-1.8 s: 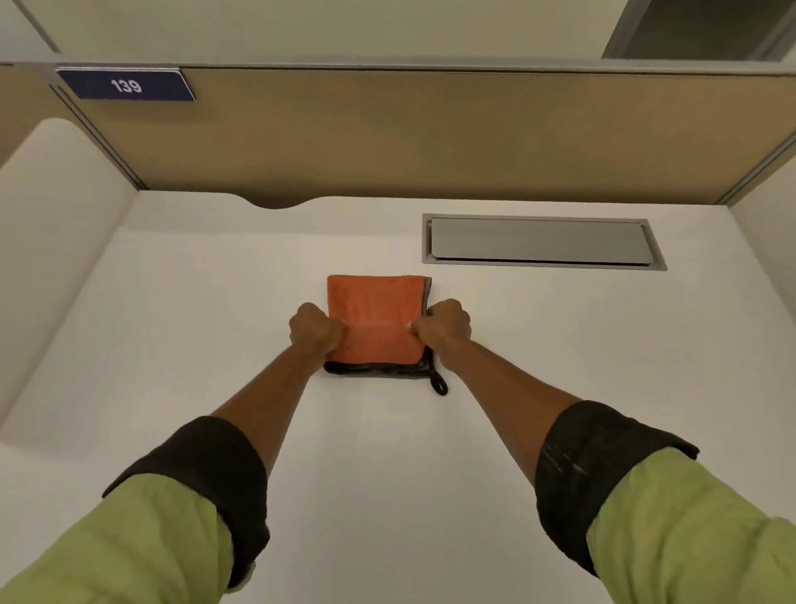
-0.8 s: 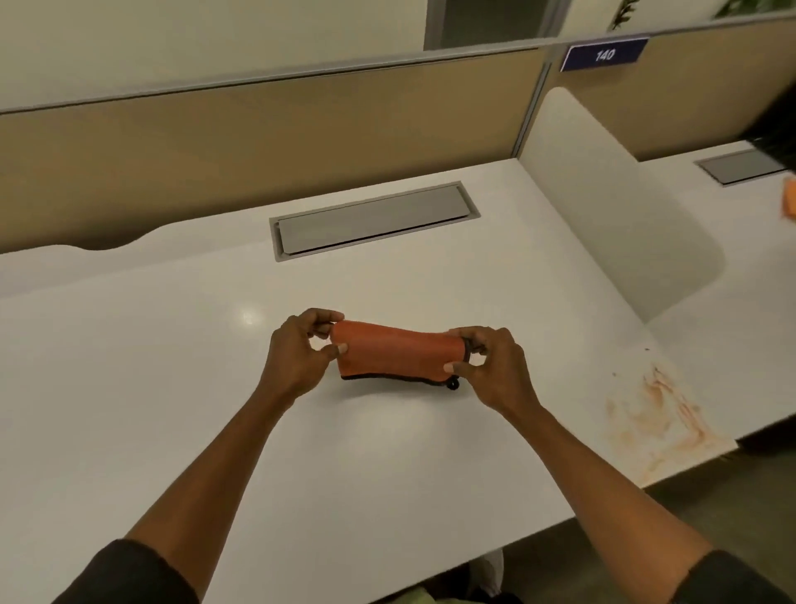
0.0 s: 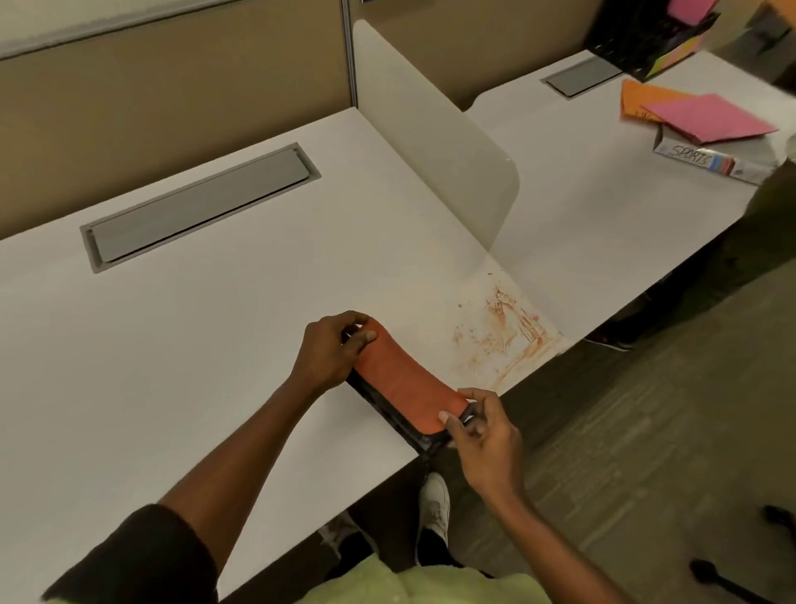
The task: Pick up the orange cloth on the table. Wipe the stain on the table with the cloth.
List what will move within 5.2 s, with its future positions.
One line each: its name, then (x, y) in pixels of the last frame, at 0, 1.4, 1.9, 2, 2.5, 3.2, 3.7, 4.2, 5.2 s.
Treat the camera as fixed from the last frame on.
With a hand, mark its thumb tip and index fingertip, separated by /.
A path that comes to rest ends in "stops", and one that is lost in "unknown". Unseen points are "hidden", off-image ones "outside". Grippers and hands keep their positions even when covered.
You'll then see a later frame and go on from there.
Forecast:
orange cloth with black trim: (405, 385) (440, 362) (442, 375) (450, 337) (440, 373) (470, 310) (451, 352) (451, 379) (468, 373)
left hand: (373, 331)/(372, 323) (372, 400)/(351, 366) stops
right hand: (443, 417)/(462, 393) (415, 375)/(405, 332) (424, 394)/(409, 348) (436, 346)/(424, 299) (426, 385)/(411, 338) (457, 315)/(458, 264) (441, 363)/(431, 312) (437, 397)/(424, 345) (454, 391)/(441, 339)

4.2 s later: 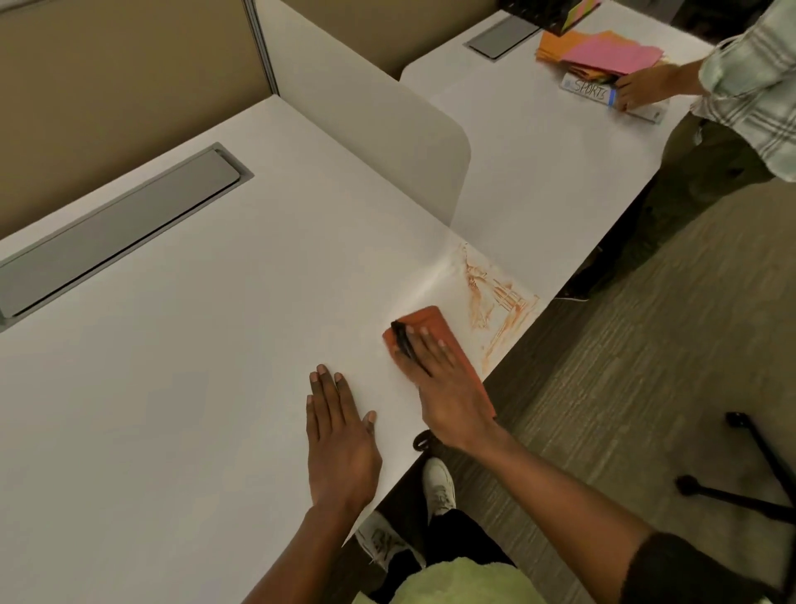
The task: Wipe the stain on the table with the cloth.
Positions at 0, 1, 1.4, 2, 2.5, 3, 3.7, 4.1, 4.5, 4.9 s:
orange cloth with black trim: (439, 366) (455, 357) (469, 313) (480, 307) (480, 294) (465, 277) (469, 266) (472, 273) (468, 288) (504, 314)
left hand: (362, 411)/(327, 377) (363, 412)/(329, 377) (363, 412)/(331, 378) (414, 411)/(374, 374) (411, 402)/(376, 373) stops
right hand: (427, 388)/(404, 337) (444, 378)/(421, 327) (455, 326)/(438, 279) (466, 325)/(447, 275) (470, 310)/(449, 261) (443, 284)/(444, 236) (446, 262)/(459, 222) (448, 272)/(462, 232) (439, 298)/(450, 250) (473, 325)/(490, 270)

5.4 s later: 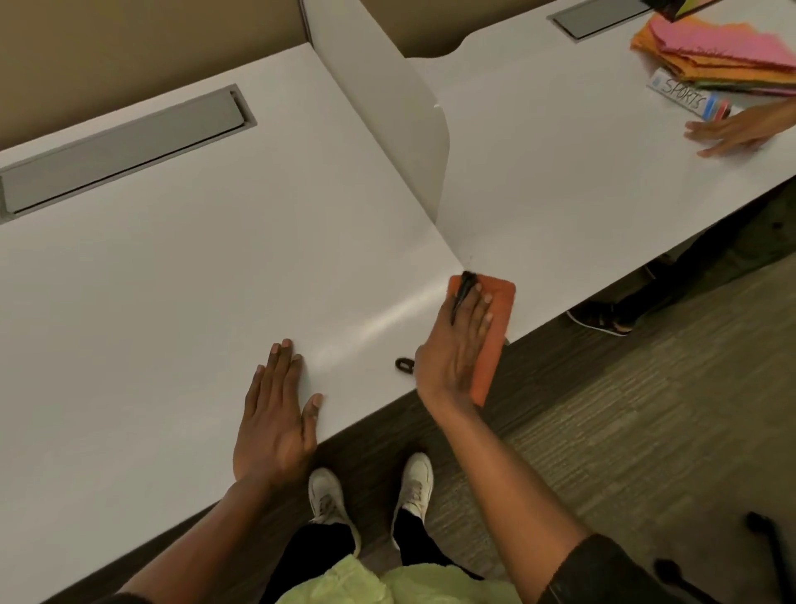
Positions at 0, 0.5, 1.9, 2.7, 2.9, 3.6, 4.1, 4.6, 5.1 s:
orange cloth with black trim: (474, 336) (491, 318) (465, 299) (471, 349) (438, 378) (467, 367) (457, 389) (408, 412) (406, 414)
left hand: (314, 392)/(296, 354) (314, 394)/(296, 355) (311, 392)/(293, 353) (312, 393)/(294, 354) (310, 393)/(294, 354) (346, 371)/(311, 349) (364, 369)/(332, 347) (332, 374)/(329, 348) (331, 375)/(327, 347)
right hand: (438, 339)/(470, 284) (464, 320)/(484, 263) (444, 302)/(459, 243) (441, 352)/(473, 297) (406, 387)/(429, 329) (435, 399)/(434, 332) (416, 400)/(441, 346) (391, 422)/(445, 396) (389, 425)/(434, 399)

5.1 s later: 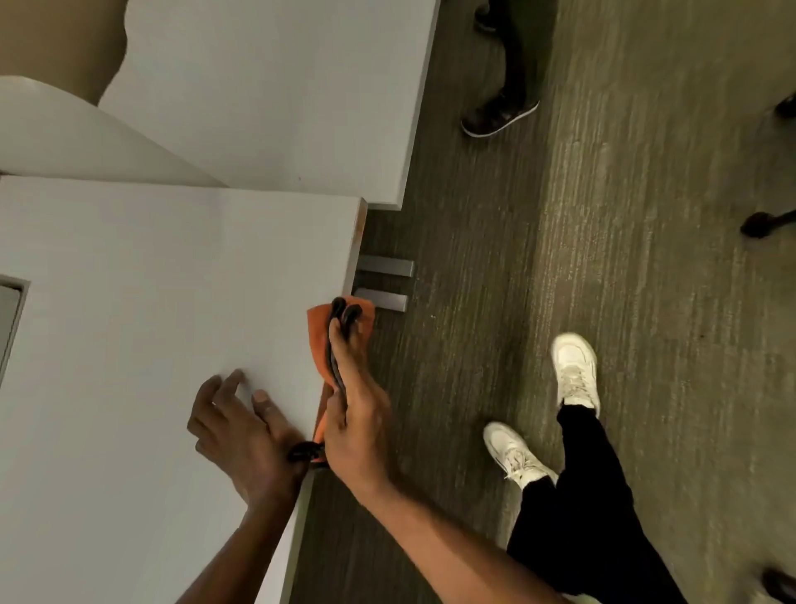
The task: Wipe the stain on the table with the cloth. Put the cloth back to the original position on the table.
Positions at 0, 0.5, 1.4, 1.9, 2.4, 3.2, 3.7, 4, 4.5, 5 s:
orange cloth with black trim: (337, 361) (341, 349) (359, 269) (391, 306) (435, 161) (353, 192) (369, 196) (294, 185) (326, 194) (354, 192)
left hand: (260, 399)/(240, 382) (259, 400)/(240, 383) (259, 397)/(239, 383) (255, 374)/(240, 376) (280, 247)/(251, 278) (293, 237)/(265, 270) stops
right hand: (337, 385)/(343, 323) (341, 372)/(347, 304) (355, 285)/(369, 222) (390, 304)/(382, 246) (443, 166)/(410, 113) (368, 190)/(314, 170) (383, 196)/(331, 173) (299, 178)/(257, 171) (330, 183)/(281, 176) (363, 188)/(308, 171)

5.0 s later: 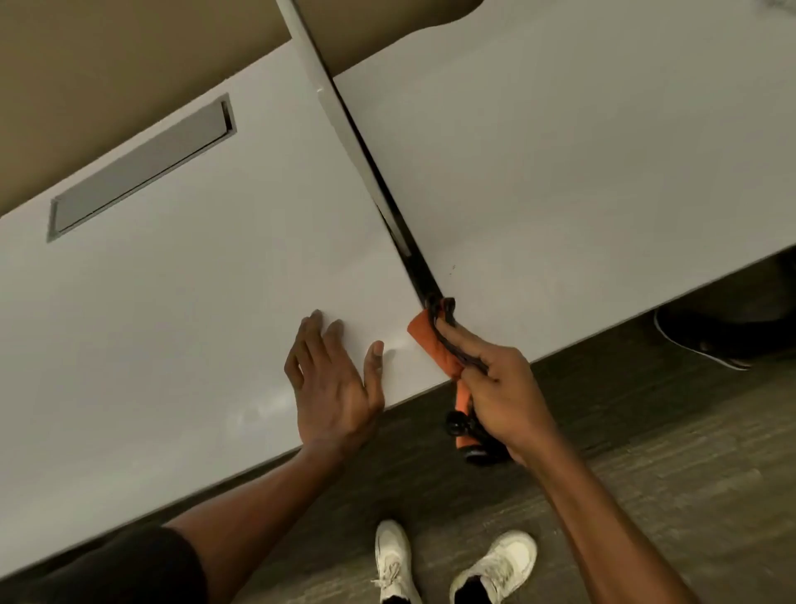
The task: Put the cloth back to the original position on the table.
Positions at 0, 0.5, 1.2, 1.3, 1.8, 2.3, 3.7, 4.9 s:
orange cloth with black trim: (453, 367) (427, 319) (387, 498) (353, 514) (137, 541) outside outside outside
left hand: (374, 344)/(338, 325) (368, 342)/(336, 325) (349, 348)/(332, 324) (322, 364)/(310, 328) (63, 469)/(146, 488) outside outside outside
right hand: (465, 368)/(442, 315) (422, 303)/(409, 271) (398, 486)/(387, 421) (361, 508)/(352, 441) (174, 550)/(136, 477) outside outside (47, 309)/(39, 288)

